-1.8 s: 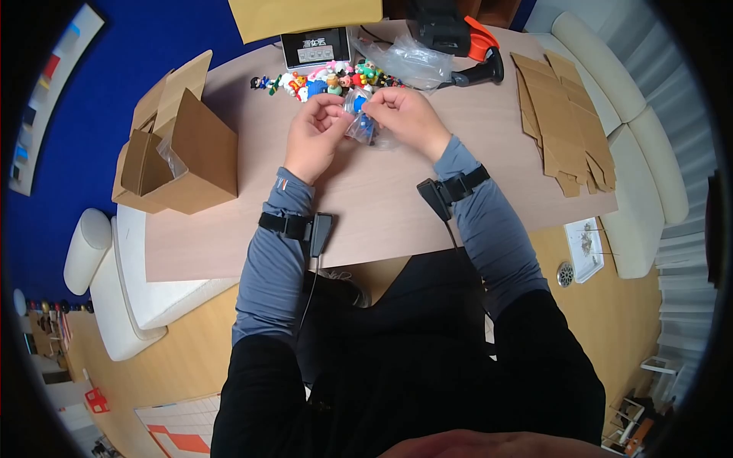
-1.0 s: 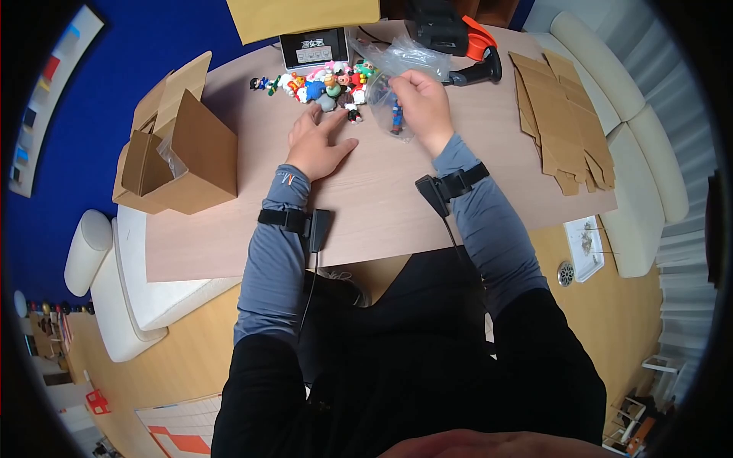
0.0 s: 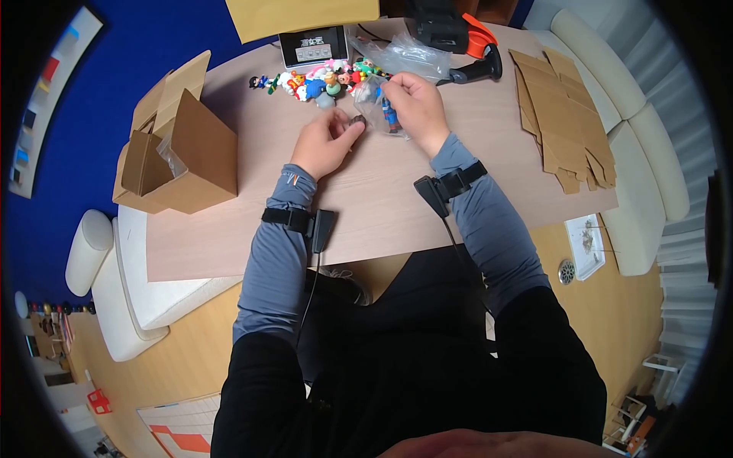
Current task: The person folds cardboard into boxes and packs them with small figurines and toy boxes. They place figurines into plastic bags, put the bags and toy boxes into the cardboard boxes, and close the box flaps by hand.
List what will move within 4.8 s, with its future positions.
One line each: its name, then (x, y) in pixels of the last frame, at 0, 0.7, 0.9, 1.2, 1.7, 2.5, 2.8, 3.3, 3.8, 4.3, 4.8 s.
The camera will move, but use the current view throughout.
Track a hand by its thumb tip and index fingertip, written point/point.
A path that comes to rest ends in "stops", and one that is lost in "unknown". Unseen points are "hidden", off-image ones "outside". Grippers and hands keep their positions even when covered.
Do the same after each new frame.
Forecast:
clear plastic zip bag: (379, 109) (379, 109) (380, 108) (380, 110) (380, 115) (380, 128) (380, 125) (366, 128) (358, 121) stops
blue superhero figurine with shield: (389, 113) (389, 115) (390, 114) (389, 115) (389, 120) (386, 132) (390, 130) (373, 138) (348, 135) (351, 135) (355, 128)
gray and white figurine: (325, 102) (325, 102) (319, 109) (321, 117) (335, 107) (369, 122) (376, 129) (365, 130) (362, 126) (363, 125) (373, 127)
brown-haired figurine: (356, 120) (348, 135) stops
left hand: (360, 129)/(346, 126) (341, 117)/(328, 106) (328, 116)/(316, 115) (330, 121)/(318, 109) (316, 94)/(330, 102) (365, 128)/(367, 109) (350, 124)/(364, 112) (346, 110)/(345, 112) (338, 97)/(337, 98) (334, 102)/(338, 110) (326, 99)/(329, 107)
right hand: (384, 85)/(385, 95) (385, 88)/(385, 97) (386, 87)/(386, 96) (385, 88)/(386, 96) (379, 93)/(381, 104) (367, 102)/(371, 111) (370, 98)/(372, 107) (357, 111)/(353, 107) (363, 100)/(358, 102) (365, 100)/(364, 101) (374, 89)/(376, 96)

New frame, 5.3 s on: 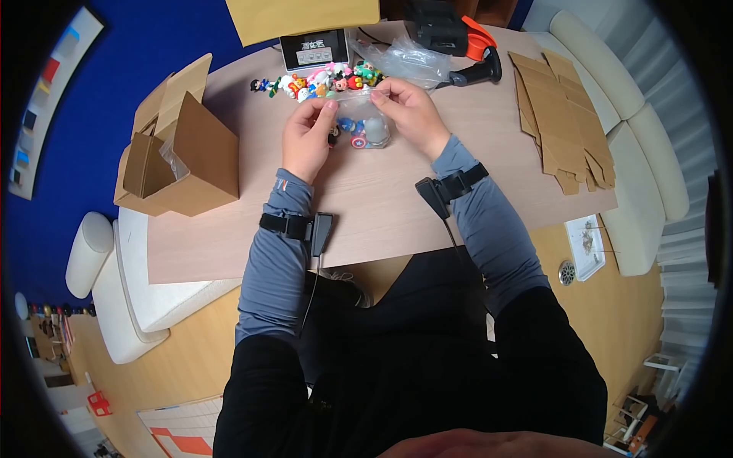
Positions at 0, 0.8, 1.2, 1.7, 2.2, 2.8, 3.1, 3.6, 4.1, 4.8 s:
clear plastic zip bag: (360, 121) (364, 128) (361, 130) (350, 124) (363, 127) (275, 108) (142, 172) (165, 165) hidden hidden
blue superhero figurine with shield: (356, 133) (356, 137) (353, 142) (343, 143) (357, 137) (281, 131) (150, 188) hidden hidden hidden
gray and white figurine: (374, 132) (375, 137) (374, 138) (365, 138) (377, 129) (278, 107) (141, 169) hidden hidden hidden
left hand: (333, 104)/(337, 106) (347, 113)/(352, 116) (342, 112)/(349, 114) (326, 105)/(324, 95) (363, 128)/(360, 121) (260, 116)/(268, 115) (129, 185)/(137, 180) (162, 154)/(156, 153) (250, 116)/(247, 112) (324, 113)/(327, 112)
right hand: (372, 98)/(368, 101) (361, 109)/(362, 111) (363, 110)/(358, 112) (359, 125)/(356, 120) (370, 95)/(368, 102) (394, 93)/(396, 89) (386, 107)/(388, 96) (389, 108)/(388, 102) (404, 99)/(409, 79) (400, 99)/(409, 84)

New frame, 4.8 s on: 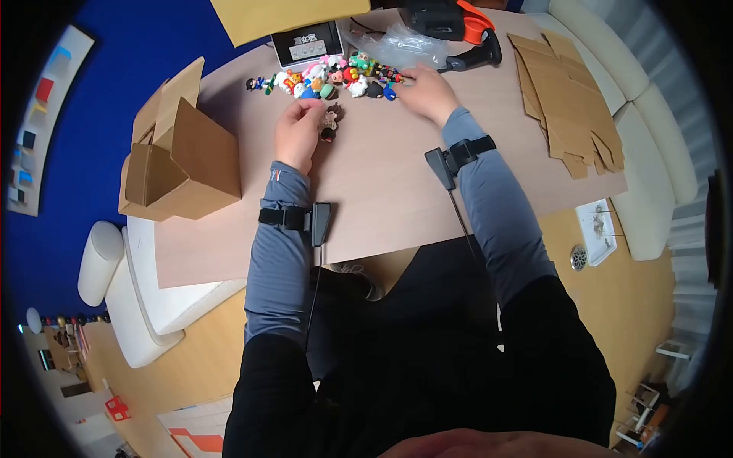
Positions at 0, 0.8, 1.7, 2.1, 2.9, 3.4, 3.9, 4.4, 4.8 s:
clear plastic zip bag: hidden (419, 60) (340, 91) (335, 95) (350, 90) (356, 84) (356, 85) (359, 85) (356, 90)
left hand: (320, 106)/(322, 105) (331, 107)/(333, 107) (329, 95)/(337, 101) (331, 98)/(337, 108) (344, 104)/(342, 107) (348, 106)/(348, 105) (347, 107)/(350, 111) stops
right hand: (397, 87)/(405, 71) (423, 71)/(439, 52) (361, 104)/(355, 97) (355, 107)/(356, 104) (356, 106)/(358, 111) (358, 110)/(359, 111) (357, 114)/(361, 114) (361, 107)/(364, 112) (359, 104)/(362, 107)

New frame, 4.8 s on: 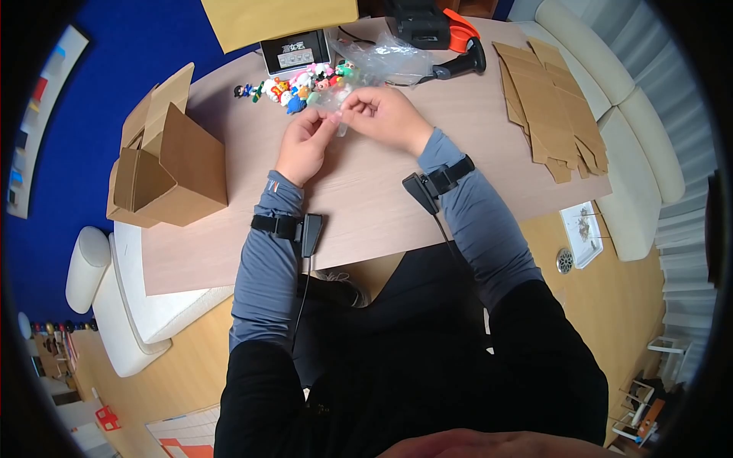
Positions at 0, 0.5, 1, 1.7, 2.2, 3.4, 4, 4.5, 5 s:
brown-haired figurine: (319, 141) (319, 141) (319, 141) (319, 141) (324, 123) (333, 114) (329, 116) (325, 107) (334, 113)
clear plastic zip bag: (342, 100) (342, 102) (343, 106) (350, 90) (362, 83) (348, 110) (338, 113) stops
left hand: (333, 117)/(338, 121) (336, 119)/(338, 125) (329, 112)/(330, 114) (320, 111)/(313, 116) (331, 136)/(322, 123) (342, 126)/(322, 118) (333, 125)/(324, 111) (331, 115)/(323, 104) (338, 127)/(336, 101)
right hand: (345, 113)/(348, 116) (345, 118)/(346, 119) (351, 108)/(353, 113) (375, 82)/(376, 86) (386, 75)/(385, 79) (348, 111)/(349, 116) (347, 101)/(346, 108) stops

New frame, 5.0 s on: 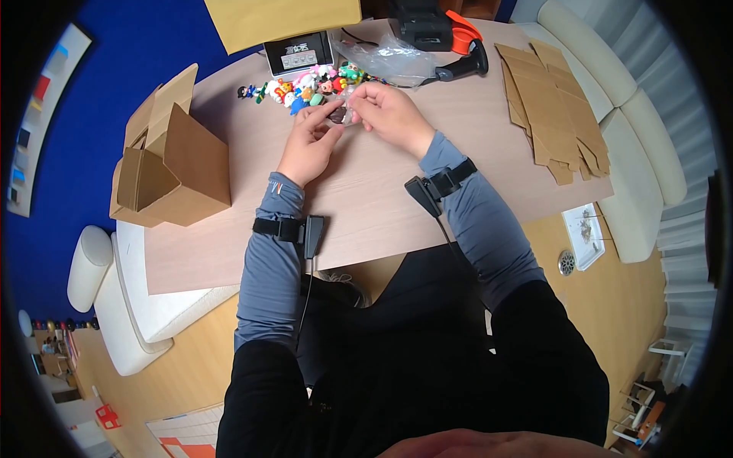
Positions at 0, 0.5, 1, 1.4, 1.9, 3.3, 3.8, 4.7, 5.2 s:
brown-haired figurine: (338, 114) (340, 122) (342, 124) (344, 125) (338, 116) (341, 122) (353, 124) (364, 137) (362, 141)
clear plastic zip bag: (342, 112) (345, 116) (348, 121) (351, 120) (345, 118) (340, 120) (350, 117) (356, 128) (357, 132)
left hand: (341, 128)/(340, 102) (346, 133)/(343, 112) (345, 136)/(346, 113) (338, 133)/(341, 119) (330, 124)/(326, 121) (328, 119)/(325, 118) (330, 115)/(323, 111) (330, 113)/(331, 107) (332, 116)/(335, 120)
right hand: (351, 103)/(348, 109) (349, 109)/(346, 116) (351, 108)/(348, 117) (355, 100)/(352, 109) (348, 112)/(341, 99) (349, 128)/(349, 120) (352, 110)/(355, 106) (356, 98)/(355, 92) (349, 106)/(347, 91)

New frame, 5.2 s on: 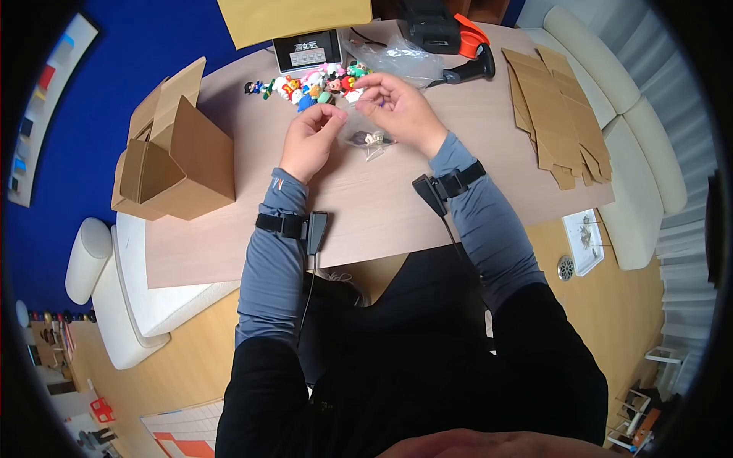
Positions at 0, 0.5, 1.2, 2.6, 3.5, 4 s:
brown-haired figurine: (371, 140) (367, 133) (367, 155) (367, 149) stops
right hand: (359, 104)/(357, 90) (359, 114)/(367, 115) (351, 131)/(356, 130) (357, 106)/(360, 109) (366, 96)/(370, 98) (370, 96)/(373, 99)

